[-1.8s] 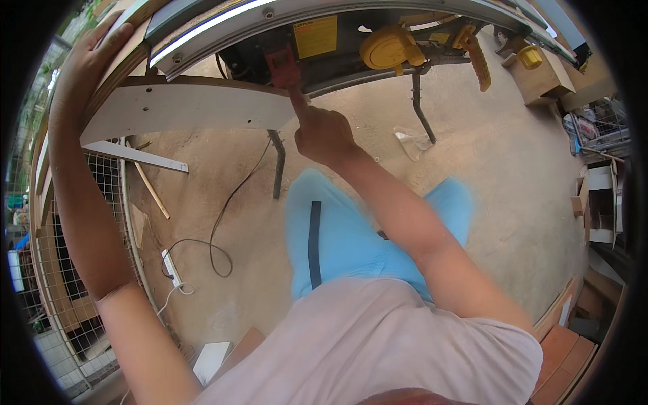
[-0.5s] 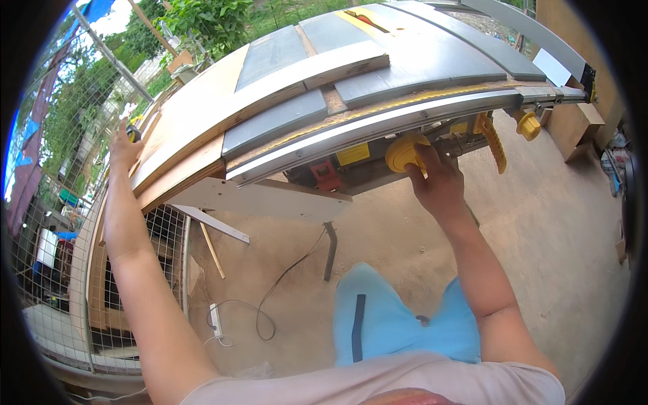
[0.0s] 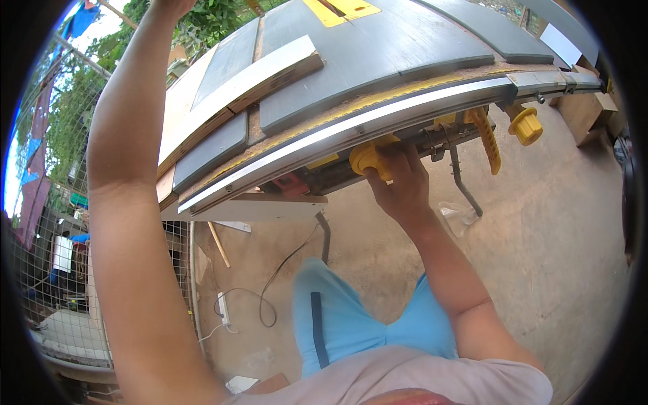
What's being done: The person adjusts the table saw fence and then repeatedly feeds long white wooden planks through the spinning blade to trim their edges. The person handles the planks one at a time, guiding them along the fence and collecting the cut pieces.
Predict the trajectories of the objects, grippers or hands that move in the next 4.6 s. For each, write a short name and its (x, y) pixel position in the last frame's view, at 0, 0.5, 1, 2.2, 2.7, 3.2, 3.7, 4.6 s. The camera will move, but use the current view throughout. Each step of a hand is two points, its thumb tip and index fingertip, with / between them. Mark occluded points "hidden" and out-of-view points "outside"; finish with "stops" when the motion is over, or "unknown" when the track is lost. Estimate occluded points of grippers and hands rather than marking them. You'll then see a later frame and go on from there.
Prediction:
right hand: (368, 170)/(378, 152) (374, 163)/(383, 149) (374, 162)/(384, 143) (371, 164)/(385, 150) (370, 164)/(386, 152) (368, 162)/(383, 146) (366, 163)/(381, 137) (370, 156)/(374, 130)

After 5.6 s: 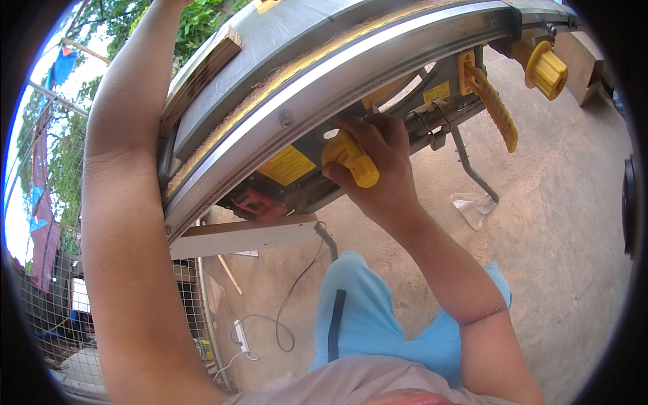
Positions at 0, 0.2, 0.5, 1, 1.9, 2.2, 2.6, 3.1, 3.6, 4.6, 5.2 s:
right hand: (336, 170)/(343, 121) (334, 177)/(352, 113) (333, 177)/(347, 117) (337, 172)/(335, 130) (330, 158)/(337, 136) (329, 156)/(336, 136) (329, 152)/(343, 128) (341, 140)/(353, 123) (348, 135)/(359, 123) (342, 138)/(358, 122) (349, 137)/(358, 123)

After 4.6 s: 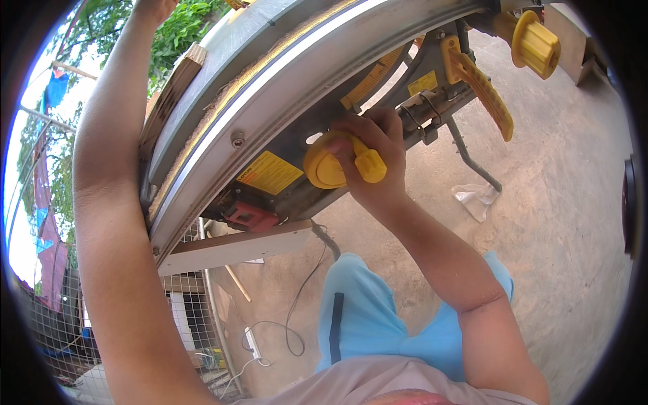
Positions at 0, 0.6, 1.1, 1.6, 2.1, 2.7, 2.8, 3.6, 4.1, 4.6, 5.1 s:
black and yellow tape measure: (233, 4) (234, 2) (235, 3) (234, 3) (236, 2) outside outside outside (236, 3) (168, 89) (132, 174)
left hand: outside outside outside outside outside outside outside outside outside outside (145, 201)/(147, 168)
right hand: (323, 143)/(339, 125) (331, 142)/(340, 126) (331, 141)/(341, 125) (328, 144)/(340, 126) (330, 144)/(340, 124) (332, 145)/(342, 123) (331, 146)/(341, 125) (331, 147)/(340, 127) (331, 145)/(341, 123) (389, 206)/(440, 136) outside/(475, 385)

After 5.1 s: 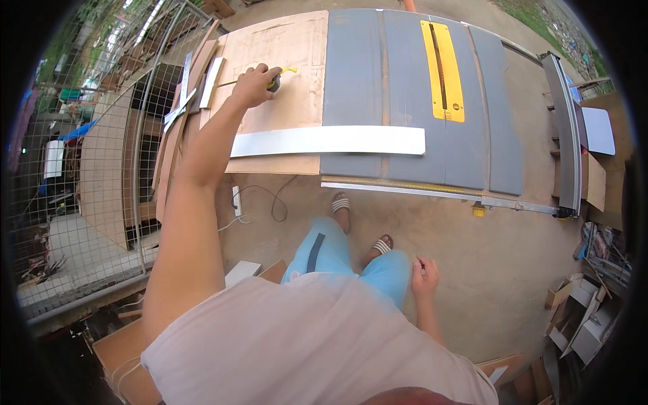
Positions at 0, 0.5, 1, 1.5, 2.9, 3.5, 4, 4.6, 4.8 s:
long white-faced plywood plank: (304, 140) (317, 141) (307, 117) (309, 110) (340, 165) (342, 170) (350, 170) (363, 142) (365, 122)
black and yellow tape measure: (273, 82) (265, 89) (265, 89) (265, 89) (265, 89) (220, 118) (200, 129) stops
long yellow and black pencil: (227, 83) (227, 83) (227, 83) (227, 83) (227, 83) (193, 152) (188, 150) stops
left hand: (270, 103)/(278, 75) (285, 169)/(290, 126) (261, 146)/(267, 113) (259, 144)/(264, 110) (325, 133)/(313, 103) (237, 128)/(215, 119) (244, 131)/(217, 108) (297, 162)/(306, 132) (302, 138)/(308, 110)
right hand: (416, 264)/(419, 258) (400, 223)/(408, 211) (350, 177)/(361, 161) (336, 163)/(341, 151) (459, 187)/(468, 147) (463, 183)/(464, 148) (464, 179)/(468, 146) (472, 165)/(473, 133) (475, 151)/(476, 119)

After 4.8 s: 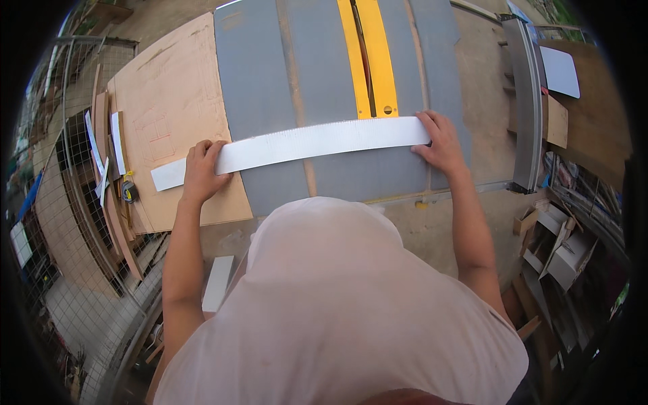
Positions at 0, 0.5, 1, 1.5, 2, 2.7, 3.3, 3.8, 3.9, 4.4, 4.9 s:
long white-faced plywood plank: (287, 145) (290, 134) (292, 128) (291, 120) (294, 110) (289, 96) (284, 87) (283, 81) (283, 80) (282, 71) (280, 67)
left hand: (226, 174)/(223, 143) (216, 171)/(215, 138) (209, 169)/(210, 136) (206, 161)/(207, 126) (205, 152)/(206, 118) (206, 137)/(206, 104) (207, 129)/(207, 96) (206, 122)/(207, 89) (206, 122)/(207, 88) (206, 115)/(206, 82) (205, 110)/(204, 76)
right hand: (417, 147)/(419, 114) (417, 136)/(416, 99) (418, 131)/(415, 94) (418, 126)/(414, 90) (417, 115)/(414, 82) (412, 105)/(410, 73) (411, 94)/(407, 64) (409, 88)/(406, 57) (408, 87)/(405, 56) (408, 79)/(403, 48) (407, 73)/(403, 43)

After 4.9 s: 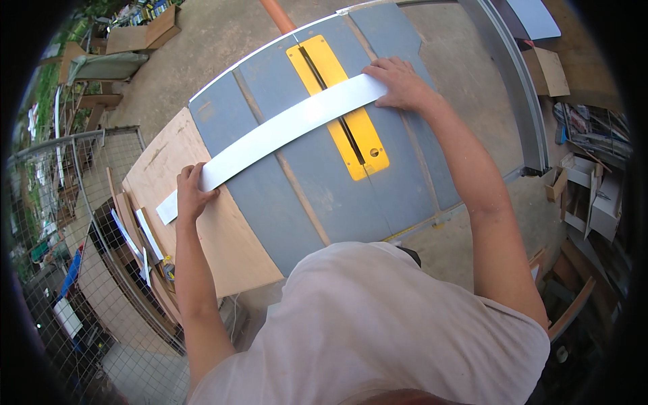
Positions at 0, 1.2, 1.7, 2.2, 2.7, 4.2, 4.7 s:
long white-faced plywood plank: (263, 140) (244, 115) (233, 92) (244, 103) (273, 147) (305, 223) (306, 225)
left hand: (214, 193)/(204, 164) (202, 170)/(191, 141) (190, 147)/(182, 119) (163, 195)/(178, 161) (175, 236)/(182, 195) (204, 240)/(191, 256) (207, 243)/(195, 258)
right hand: (382, 101)/(367, 71) (364, 72)/(348, 44) (349, 46)/(332, 20) (393, 28)/(382, 21) (444, 91)/(425, 65) (462, 171)/(466, 191) (458, 176)/(462, 197)

